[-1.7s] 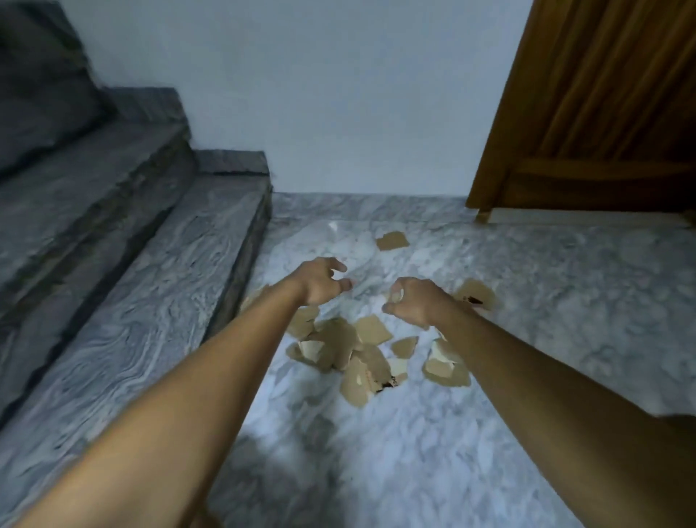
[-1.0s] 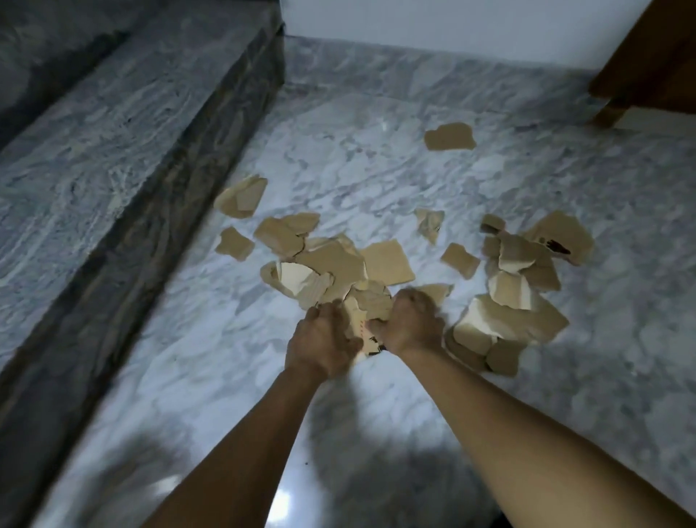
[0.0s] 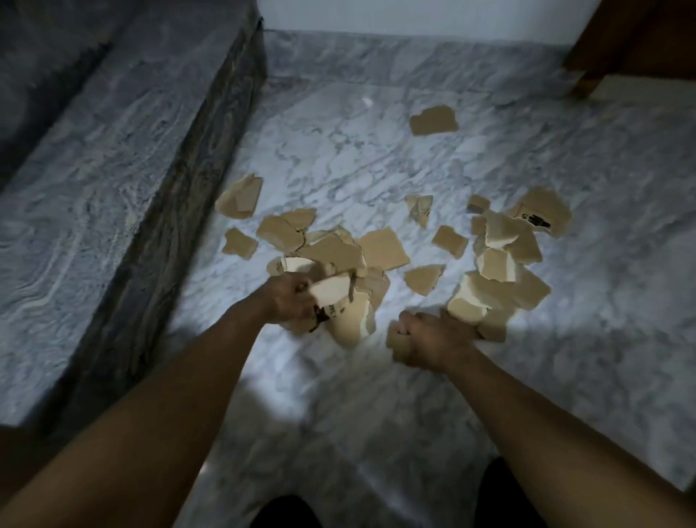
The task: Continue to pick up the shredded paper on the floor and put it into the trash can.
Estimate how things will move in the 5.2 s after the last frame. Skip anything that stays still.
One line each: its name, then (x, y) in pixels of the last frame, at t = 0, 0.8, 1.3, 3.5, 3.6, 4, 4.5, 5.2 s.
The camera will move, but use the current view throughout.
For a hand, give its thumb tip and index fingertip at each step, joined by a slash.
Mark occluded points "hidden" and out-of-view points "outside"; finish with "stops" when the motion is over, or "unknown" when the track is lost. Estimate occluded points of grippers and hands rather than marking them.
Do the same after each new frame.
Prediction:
bunch of cardboard scraps with white and printed pieces: (326, 298) (291, 298) (323, 286) (338, 226) (316, 236) (300, 273) (234, 260) (291, 273)
bunch of brown cardboard scraps: (402, 341) (353, 312) (350, 325) hidden (401, 281) (369, 296) (336, 276) (364, 283)
left hand: (317, 299)/(317, 293) (278, 311)/(277, 293) (309, 300)/(314, 267) (341, 233)/(323, 201) (324, 241)/(302, 209) (308, 282)/(289, 273) (242, 261)/(241, 248) (291, 290)/(288, 280)
right hand: (397, 347)/(406, 346) (358, 339)/(373, 320) (355, 324)/(366, 275) unknown

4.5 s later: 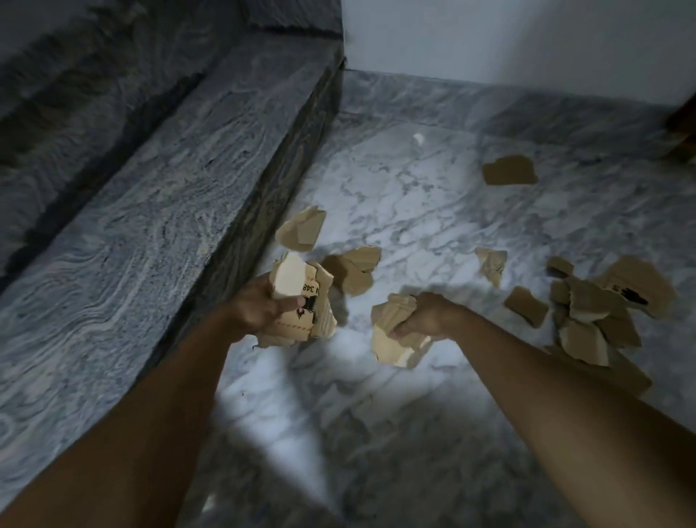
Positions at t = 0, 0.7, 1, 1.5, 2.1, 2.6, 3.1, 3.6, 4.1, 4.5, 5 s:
bunch of cardboard scraps with white and printed pieces: (297, 302) (353, 322) (418, 344) (417, 350) (489, 367) (480, 356) (446, 359) (503, 383) (576, 438) (541, 365) (508, 376)
bunch of brown cardboard scraps: (398, 330) (432, 344) (494, 360) (529, 370) (573, 426) (597, 423) (511, 365) (597, 338) (676, 396) (673, 390) (599, 376)
left hand: (304, 303)/(305, 288) (351, 342)/(347, 328) (411, 363)/(408, 312) (412, 365)/(407, 321) (495, 379)/(481, 357) (482, 365)/(478, 352) (445, 371)/(438, 360) (499, 399)/(488, 377) (576, 442)/(558, 395) (553, 380)/(535, 332) (512, 385)/(496, 369)
right hand: (386, 338)/(397, 315) (423, 351)/(427, 333) (489, 373)/(496, 353) (531, 377)/(532, 358) (570, 409)/(577, 404) (585, 415)/(583, 392) (504, 373)/(519, 321) (574, 344)/(589, 304) (682, 409)/outside (659, 391)/(668, 381) (593, 383)/(630, 354)

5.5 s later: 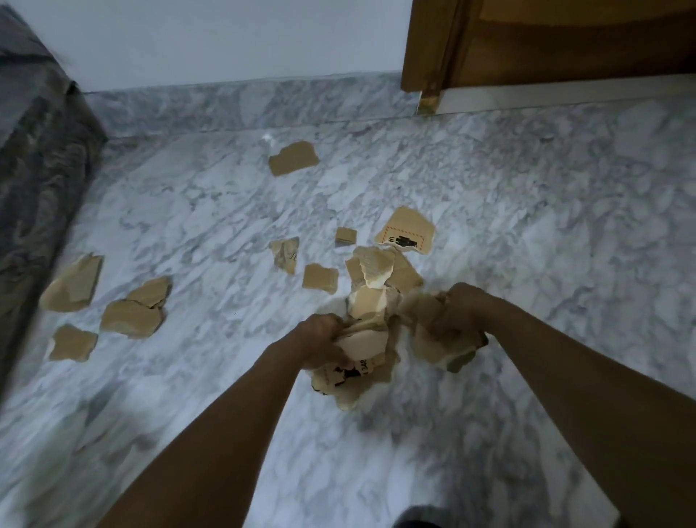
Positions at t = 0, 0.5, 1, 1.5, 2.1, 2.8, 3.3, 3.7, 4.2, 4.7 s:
bunch of cardboard scraps with white and printed pieces: (357, 357) (279, 348) (291, 278) (331, 301) (265, 292) (293, 270) (299, 274) (300, 268) (291, 249) (350, 249)
bunch of brown cardboard scraps: (440, 329) (365, 313) (369, 338) (405, 339) (357, 285) (386, 319) (378, 337) (378, 343) (407, 275) (410, 220)
left hand: (353, 364)/(352, 330) (281, 354)/(277, 339) (290, 286)/(280, 277) (328, 306)/(323, 285) (264, 296)/(266, 279) (292, 271)/(281, 262) (298, 276)/(288, 268) (303, 272)/(289, 250) (291, 253)/(287, 244) (351, 251)/(345, 225)
right hand: (425, 334)/(442, 319) (343, 319)/(377, 289) (354, 336)/(360, 315) (398, 343)/(403, 329) (346, 287)/(359, 259) (371, 317)/(386, 305) (358, 344)/(380, 308) (360, 347)/(382, 313) (389, 280)/(410, 257) (391, 220)/(418, 212)

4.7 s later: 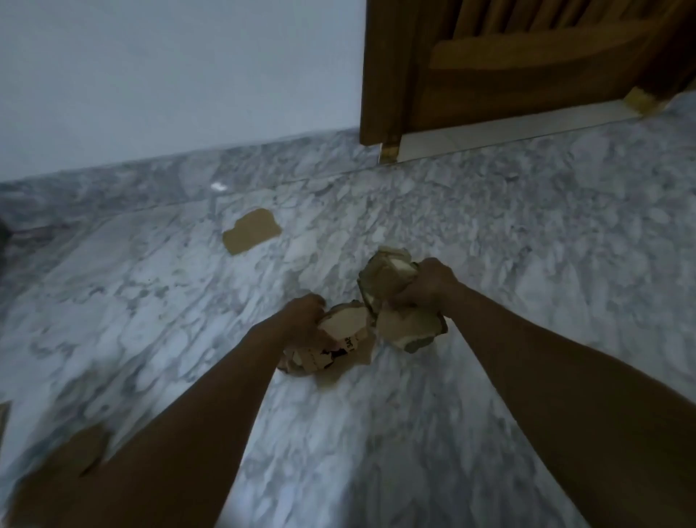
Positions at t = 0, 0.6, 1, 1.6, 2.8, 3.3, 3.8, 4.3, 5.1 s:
bunch of cardboard scraps with white and printed pieces: (335, 340) (319, 353) (171, 325) (189, 307) outside outside outside outside outside
bunch of brown cardboard scraps: (399, 299) (386, 305) (245, 244) (248, 244) (89, 398) (56, 510) (103, 386) (21, 404) outside
left hand: (338, 345)/(324, 308) (323, 353)/(311, 346) (174, 322)/(161, 320) (192, 307)/(179, 302) outside outside outside outside outside
right hand: (379, 305)/(405, 285) (370, 310)/(391, 273) (240, 259)/(248, 232) (241, 259)/(232, 229) (74, 420)/(85, 383) outside/(57, 488) (102, 405)/(89, 380) (35, 422)/(1, 397) outside

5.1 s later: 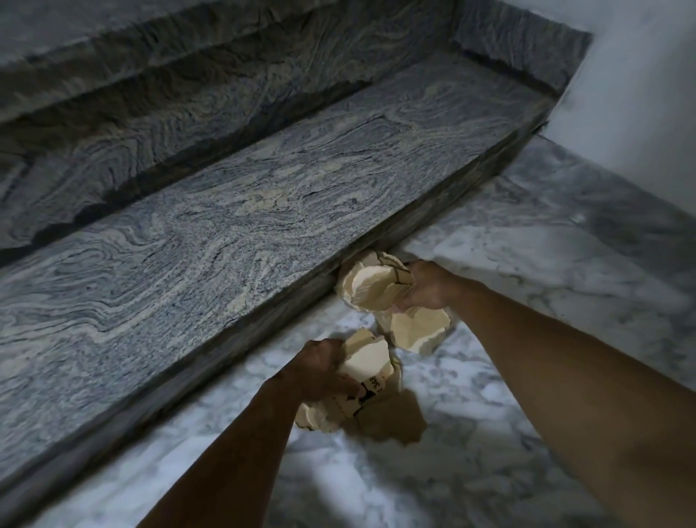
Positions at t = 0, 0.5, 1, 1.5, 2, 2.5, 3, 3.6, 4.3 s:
bunch of cardboard scraps with white and printed pieces: (357, 379) (359, 385) (375, 421) (377, 419) (377, 418) (379, 417) (369, 358) (413, 358) (404, 320)
bunch of brown cardboard scraps: (391, 299) (452, 297) (376, 312) (376, 310) (376, 310) (377, 309) (485, 296) (548, 411) (509, 422)
left hand: (361, 387)/(352, 351) (367, 396)/(355, 370) (374, 434)/(374, 397) (375, 425)/(375, 392) (378, 428)/(373, 390) (382, 420)/(379, 389) (372, 368)/(366, 354) (413, 371)/(418, 307) (405, 334)/(413, 287)
right hand: (389, 316)/(396, 290) (452, 314)/(450, 297) (375, 320)/(391, 272) (377, 317)/(392, 270) (379, 317)/(390, 272) (377, 318)/(374, 300) (483, 305)/(477, 293) (554, 417)/(559, 415) (514, 421)/(506, 402)

